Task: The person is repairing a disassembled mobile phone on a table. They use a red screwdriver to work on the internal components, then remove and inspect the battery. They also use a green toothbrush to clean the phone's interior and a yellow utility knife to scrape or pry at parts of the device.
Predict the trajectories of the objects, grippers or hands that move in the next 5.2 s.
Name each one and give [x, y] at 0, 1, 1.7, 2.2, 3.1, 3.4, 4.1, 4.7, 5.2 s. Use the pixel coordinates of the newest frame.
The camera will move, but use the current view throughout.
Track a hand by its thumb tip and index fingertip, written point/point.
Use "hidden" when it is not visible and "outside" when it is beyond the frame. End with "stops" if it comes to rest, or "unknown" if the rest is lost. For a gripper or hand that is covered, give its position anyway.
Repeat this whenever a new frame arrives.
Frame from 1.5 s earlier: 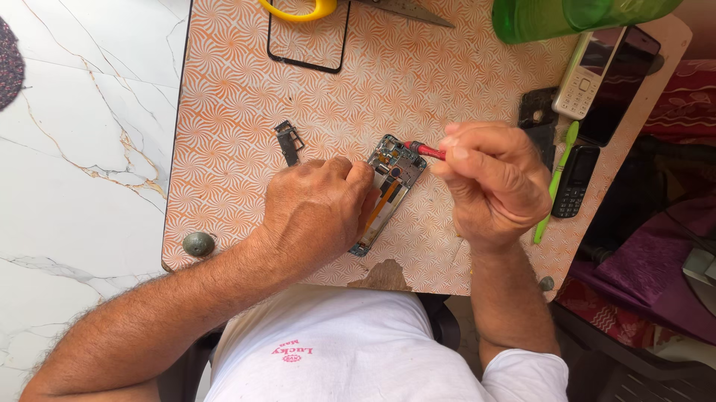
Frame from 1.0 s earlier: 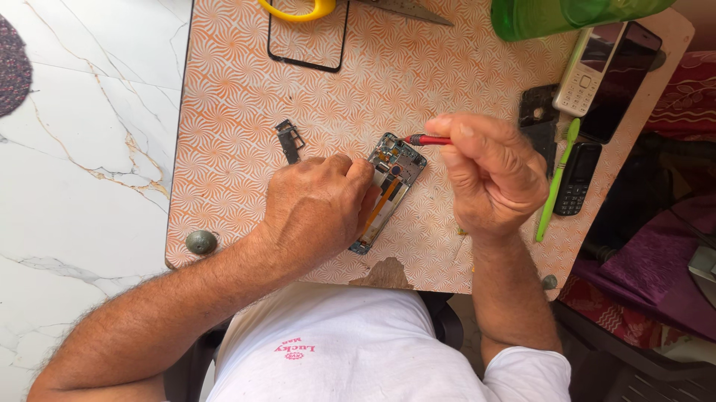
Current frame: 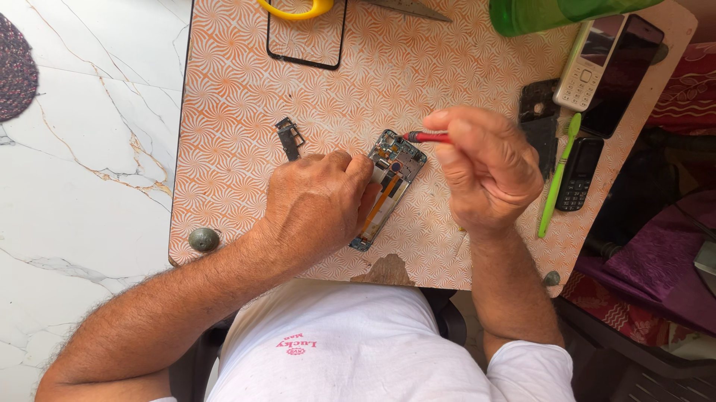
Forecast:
red precision screwdriver: [436, 137] [442, 136] [443, 138] [438, 138] [443, 136] [453, 124] [451, 130] [442, 131] [448, 137]
opened smartphone chassis with orange ribbon cable: [386, 190] [394, 177] [395, 179] [389, 180] [393, 179] [409, 170] [404, 176] [401, 181] [403, 182]
left hand: [375, 185]/[354, 181] [380, 184]/[385, 138] [378, 183]/[359, 154] [378, 183]/[357, 168] [375, 177]/[356, 164] [384, 170]/[362, 156] [379, 175]/[357, 158] stops
right hand: [436, 149]/[454, 129] [440, 157]/[462, 137] [439, 161]/[461, 140] [440, 157]/[459, 138] [438, 159]/[458, 139] [444, 156]/[468, 136] stops

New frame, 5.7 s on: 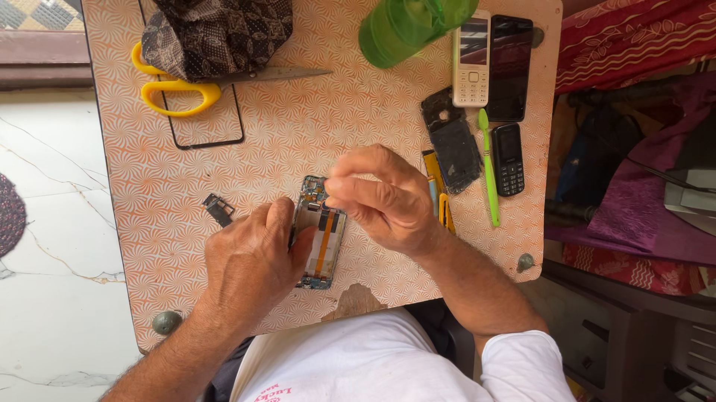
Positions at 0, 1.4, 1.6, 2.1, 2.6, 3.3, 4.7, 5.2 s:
red precision screwdriver: hidden [330, 179] [330, 179] [335, 176] [396, 178] [444, 183] [391, 177] [336, 187]
left hand: [310, 230]/[284, 226] [316, 225]/[290, 215] [316, 226]/[290, 216] [315, 229]/[289, 219] [326, 219]/[315, 203] [356, 188]/[356, 188] [298, 243]/[302, 228] [297, 252]/[301, 237]
right hand: [328, 209]/[331, 188] [340, 186]/[343, 179] [338, 186]/[344, 178] [348, 179]/[349, 168] [408, 180]/[422, 161] [456, 175]/[477, 155] [397, 179]/[425, 155] [347, 196]/[372, 169]

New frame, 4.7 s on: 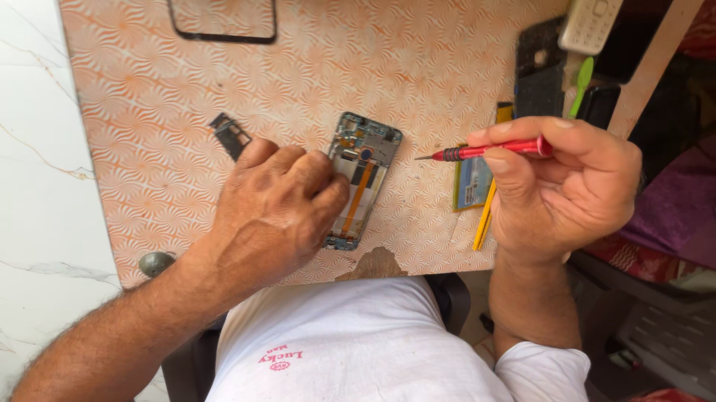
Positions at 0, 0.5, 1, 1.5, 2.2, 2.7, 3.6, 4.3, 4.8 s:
red precision screwdriver: [487, 151] [409, 152] [396, 145] [522, 154] hidden hidden [549, 243] [550, 250] [545, 251]
dark blue phone back cover: [539, 76] [539, 76] [539, 76] [539, 76] [556, 87] [534, 132] [478, 239] [477, 243] [471, 241]
left hand: [330, 204]/[338, 187] [328, 216]/[335, 198] [329, 215]/[330, 200] [325, 208]/[337, 189] [350, 190]/[347, 183] [402, 213]/[399, 180] [426, 198]/[436, 188] [413, 182]/[430, 189] [419, 190]/[430, 192]
right hand: [498, 156]/[549, 131] [422, 167]/[475, 140] [411, 154]/[461, 131] [522, 150]/[532, 135] [516, 120]/[596, 64] [506, 175]/[615, 83] [502, 256]/[513, 188] [505, 261]/[520, 198] [498, 261]/[517, 196]

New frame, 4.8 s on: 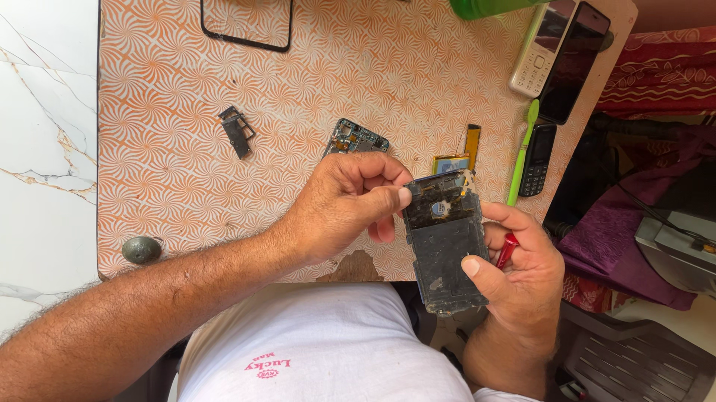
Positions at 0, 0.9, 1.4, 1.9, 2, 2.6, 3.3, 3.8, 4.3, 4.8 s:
red precision screwdriver: [507, 251] [490, 235] [462, 247] hidden hidden hidden hidden hidden hidden hidden
opened smartphone chassis with orange ribbon cable: [355, 141] [355, 141] [355, 141] [355, 141] [355, 141] [355, 141] [355, 141] [349, 179] [356, 177] [356, 177]
dark blue phone back cover: [446, 242] [449, 240] [428, 216] [408, 194] [411, 197] [414, 202] [401, 195] [402, 189] [386, 180] [400, 166]
left hand: [403, 195]/[411, 198] [400, 187]/[412, 193] [357, 161]/[357, 109] [345, 151]/[336, 93] [352, 158]/[341, 106] [377, 170]/[380, 158] [349, 151]/[348, 116] [309, 235]/[317, 218] [332, 241]/[330, 233] [317, 207]/[309, 208]
right hand: [468, 261]/[483, 204] [500, 271]/[464, 195] [429, 277]/[442, 191] [381, 227]/[441, 170] [384, 229]/[444, 173] [388, 232]/[444, 175] [373, 225]/[426, 166] [377, 222]/[427, 161] [363, 216]/[414, 151] [374, 201]/[432, 145]

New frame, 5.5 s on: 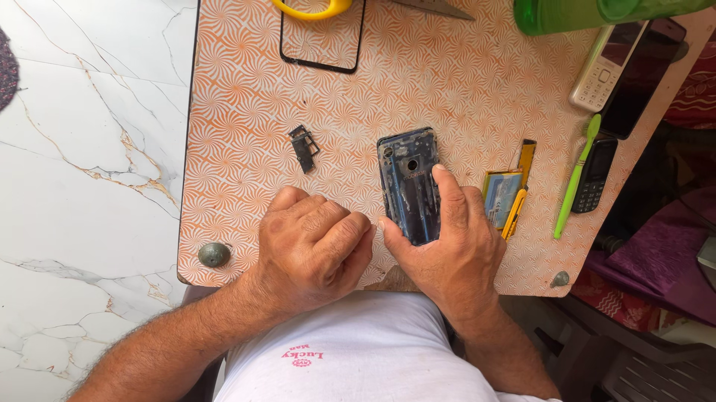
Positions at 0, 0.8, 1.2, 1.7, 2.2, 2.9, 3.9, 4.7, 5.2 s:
dark blue phone back cover: [411, 188] [411, 188] [416, 193] [414, 184] [413, 188] [412, 187] [420, 193] [456, 189] [452, 192]
left hand: [370, 221]/[362, 227] [371, 223]/[364, 228] [379, 241]/[365, 243] [389, 245]/[376, 250] stops
right hand: [386, 225]/[440, 168] [384, 225]/[440, 167] [389, 227]/[443, 170] [389, 222]/[448, 164] [389, 226]/[445, 167] [385, 224]/[441, 167] [396, 226]/[453, 173] [420, 222]/[484, 173] [417, 224]/[480, 174]

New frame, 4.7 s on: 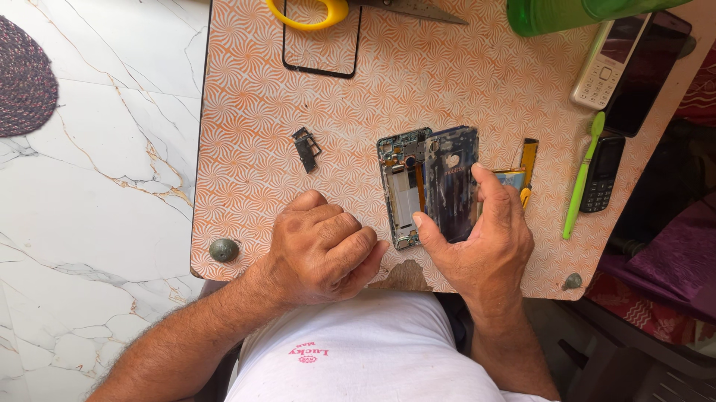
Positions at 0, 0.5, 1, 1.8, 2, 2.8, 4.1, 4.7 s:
dark blue phone back cover: [452, 184] [448, 187] [448, 187] [448, 187] [448, 187] [451, 197] [463, 197] [475, 199]
left hand: [384, 240]/[364, 246] [385, 239]/[367, 244] [385, 238]/[367, 243] [386, 236]/[368, 240] [386, 238]/[369, 240] [384, 236]/[369, 241] [378, 230]/[380, 216] [377, 230]/[378, 215]
right hand: [418, 218]/[478, 168] [415, 220]/[474, 168] [415, 221]/[474, 170] [415, 221]/[474, 169] [416, 221]/[474, 169] [422, 232]/[481, 179] [432, 229]/[491, 179] [442, 235]/[503, 180]

